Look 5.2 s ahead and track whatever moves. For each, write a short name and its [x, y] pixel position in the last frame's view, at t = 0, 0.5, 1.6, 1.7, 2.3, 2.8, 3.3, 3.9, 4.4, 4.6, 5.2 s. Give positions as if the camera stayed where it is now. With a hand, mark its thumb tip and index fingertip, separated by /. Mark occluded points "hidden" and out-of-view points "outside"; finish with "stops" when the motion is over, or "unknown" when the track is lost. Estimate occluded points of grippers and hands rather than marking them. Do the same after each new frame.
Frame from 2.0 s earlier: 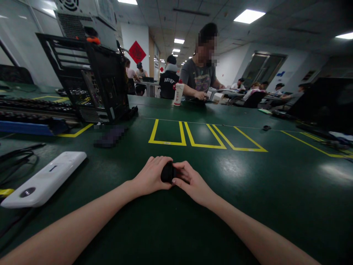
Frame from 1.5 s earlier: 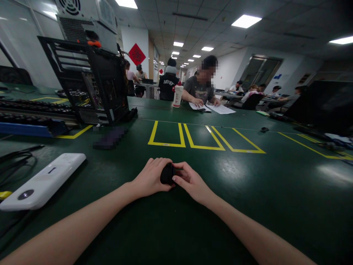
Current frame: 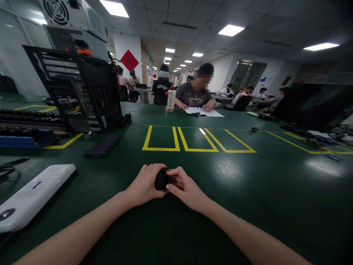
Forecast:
left hand: [171, 191]/[173, 170] [171, 190]/[174, 170] [171, 190]/[174, 170] [172, 190]/[173, 169] [172, 191]/[173, 169] [171, 190]/[173, 169] [172, 190]/[173, 169] [172, 190]/[173, 169] [173, 191]/[174, 170] [172, 191]/[173, 169] [173, 194]/[170, 162]

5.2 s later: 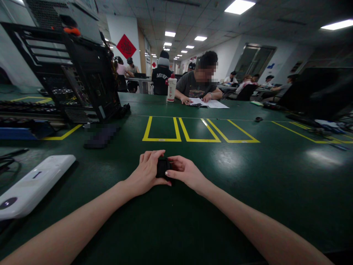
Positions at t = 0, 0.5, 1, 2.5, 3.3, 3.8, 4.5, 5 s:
left hand: [174, 183]/[171, 152] [174, 180]/[176, 154] [175, 178]/[177, 158] stops

